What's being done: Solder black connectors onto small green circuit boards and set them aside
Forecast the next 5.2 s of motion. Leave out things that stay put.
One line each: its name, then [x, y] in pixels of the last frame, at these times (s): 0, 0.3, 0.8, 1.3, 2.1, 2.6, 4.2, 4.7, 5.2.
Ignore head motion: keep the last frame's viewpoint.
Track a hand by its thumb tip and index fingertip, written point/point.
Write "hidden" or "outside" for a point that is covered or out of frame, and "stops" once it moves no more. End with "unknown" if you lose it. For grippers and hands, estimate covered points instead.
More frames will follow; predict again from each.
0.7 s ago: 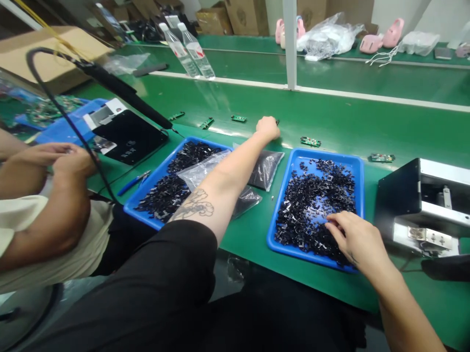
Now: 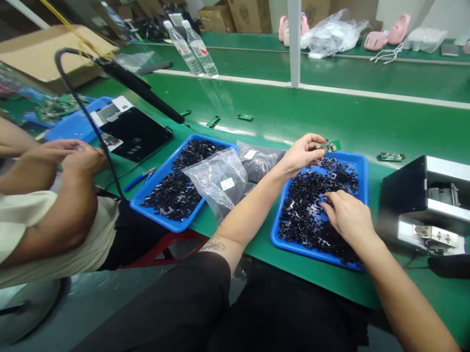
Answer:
small green circuit board: [330, 147] [329, 149] [351, 183] [386, 221] [383, 223] [398, 226] [393, 229] stops
small black connector: hidden hidden [348, 217] [409, 234] [394, 229] [407, 230] hidden hidden hidden
left hand: [324, 152]/[325, 143] [323, 156]/[328, 150] [351, 184]/[347, 184] [385, 219]/[385, 221] [382, 224]/[381, 225] [390, 226]/[394, 232] [366, 225]/[385, 233] [369, 226]/[385, 233] [372, 228]/[386, 234]
right hand: [322, 204]/[325, 198] [317, 205]/[318, 204] [351, 218]/[345, 214] [411, 238]/[412, 235] [402, 236]/[401, 231] [411, 238]/[410, 235] unknown

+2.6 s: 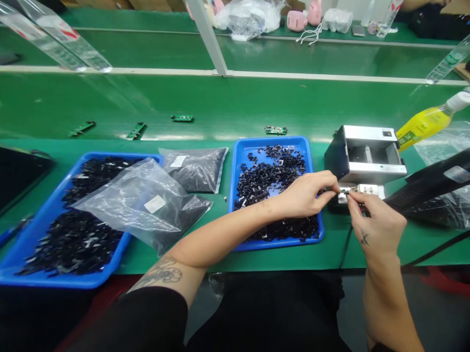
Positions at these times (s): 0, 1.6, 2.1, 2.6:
left hand: [333, 194]/[337, 198] [317, 199]/[334, 201] [319, 199]/[334, 200] [322, 200]/[335, 201]

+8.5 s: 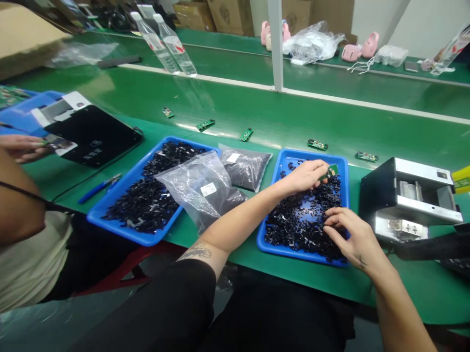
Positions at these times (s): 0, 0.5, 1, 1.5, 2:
small green circuit board: [330, 172] [356, 221] [362, 231] stops
small black connector: hidden hidden [378, 239] [368, 237] [365, 235]
left hand: [326, 169]/[329, 174] [368, 220]/[359, 228] [357, 227]/[361, 229] [355, 229]/[353, 231] [358, 230]/[357, 233]
right hand: [328, 226]/[328, 226] [363, 231]/[365, 223] [377, 245]/[380, 240] [369, 243]/[370, 242] [372, 240]/[370, 240]

